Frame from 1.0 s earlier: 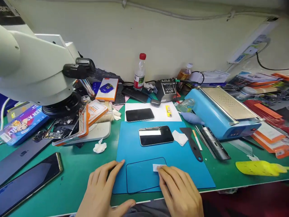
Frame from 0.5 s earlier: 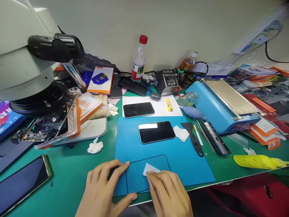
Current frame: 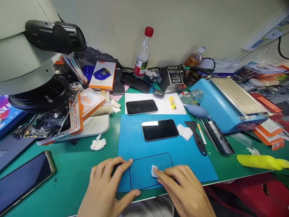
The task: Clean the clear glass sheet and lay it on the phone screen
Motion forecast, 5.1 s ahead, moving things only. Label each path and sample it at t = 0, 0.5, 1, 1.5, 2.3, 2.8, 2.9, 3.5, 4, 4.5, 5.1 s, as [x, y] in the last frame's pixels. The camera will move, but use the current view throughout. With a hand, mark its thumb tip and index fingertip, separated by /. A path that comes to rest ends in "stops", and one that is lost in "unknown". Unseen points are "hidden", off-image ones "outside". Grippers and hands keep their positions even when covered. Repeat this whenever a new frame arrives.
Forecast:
clear glass sheet with black border: [152, 171] [152, 171] [153, 171] [151, 170] [151, 170] [150, 171] [152, 172] [153, 170] [156, 168] [153, 164] [154, 163]
small white cleaning wipe: [154, 171] [162, 159] [137, 166] [155, 155] [135, 164] [159, 161] [151, 169] [194, 175] [189, 169] [162, 163] [191, 164]
left hand: [133, 181]/[130, 160] [131, 181]/[130, 160] [131, 181]/[130, 161] [131, 183]/[130, 160] [132, 182]/[130, 160] [129, 181]/[131, 158] [129, 182]/[131, 159] [126, 181]/[122, 159] [134, 181]/[127, 157] [133, 179]/[130, 154] [131, 174]/[132, 152]
right hand: [167, 177]/[155, 170] [169, 162]/[165, 162] [145, 176]/[137, 171] [156, 164]/[152, 159] [139, 174]/[131, 170] [164, 171]/[158, 165] [157, 179]/[149, 172] [199, 184]/[196, 182] [197, 179]/[196, 176] [165, 173]/[161, 169] [194, 165]/[191, 157]

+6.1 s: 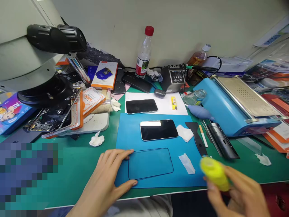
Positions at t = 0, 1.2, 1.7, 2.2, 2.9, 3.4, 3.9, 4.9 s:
small white cleaning wipe: [187, 163] [187, 163] [187, 163] [162, 157] [150, 156] [139, 162] [144, 167] [155, 158]
yellow squeeze bottle: [215, 174] [279, 175] [262, 167] stops
right hand: [206, 177]/[218, 166] [250, 163]/[269, 167] [192, 174]/[194, 164] [168, 164]/[165, 156] [152, 160]/[148, 159] [147, 165]/[142, 164] [150, 170]/[145, 167] [165, 166]/[156, 156]

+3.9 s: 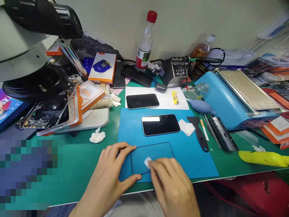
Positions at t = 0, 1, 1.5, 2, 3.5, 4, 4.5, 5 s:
small white cleaning wipe: [148, 162] [158, 152] [149, 162] [144, 162] [164, 145] [168, 144] [146, 148] [134, 149]
left hand: [134, 169]/[135, 148] [134, 166]/[135, 148] [133, 166]/[134, 149] [133, 166]/[134, 149] [133, 166]/[134, 149] [134, 167]/[134, 148] [132, 166]/[134, 147] [128, 166]/[134, 146]
right hand: [154, 164]/[149, 162] [169, 161]/[159, 151] [158, 178]/[147, 163] [156, 176]/[148, 162] [172, 157]/[163, 145] [179, 156]/[169, 143] [149, 159]/[142, 148] [142, 162]/[133, 152]

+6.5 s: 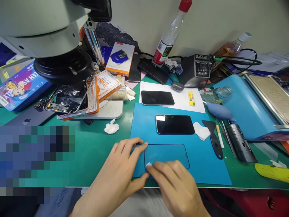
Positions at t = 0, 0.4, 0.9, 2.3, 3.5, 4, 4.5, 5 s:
small white cleaning wipe: [149, 165] [150, 154] [150, 144] [195, 160] [166, 159] [185, 165] [174, 164] [159, 171]
right hand: [161, 169]/[152, 162] [159, 157]/[151, 152] [156, 150]/[150, 145] [202, 170]/[200, 164] [168, 165]/[162, 162] [195, 173]/[190, 166] [183, 170]/[176, 166] [169, 184]/[158, 171]

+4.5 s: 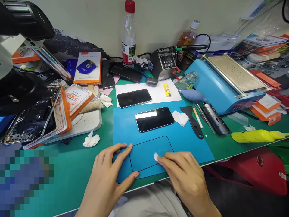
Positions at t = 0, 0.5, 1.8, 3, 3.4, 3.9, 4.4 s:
small white cleaning wipe: [156, 157] [142, 168] [159, 150] [165, 140] [163, 139] [173, 150] [165, 159]
right hand: [166, 159]/[158, 157] [151, 177]/[142, 168] [167, 150]/[160, 148] [168, 143]/[164, 143] [167, 141]/[164, 141] [180, 156]/[173, 152] [172, 164]/[165, 161]

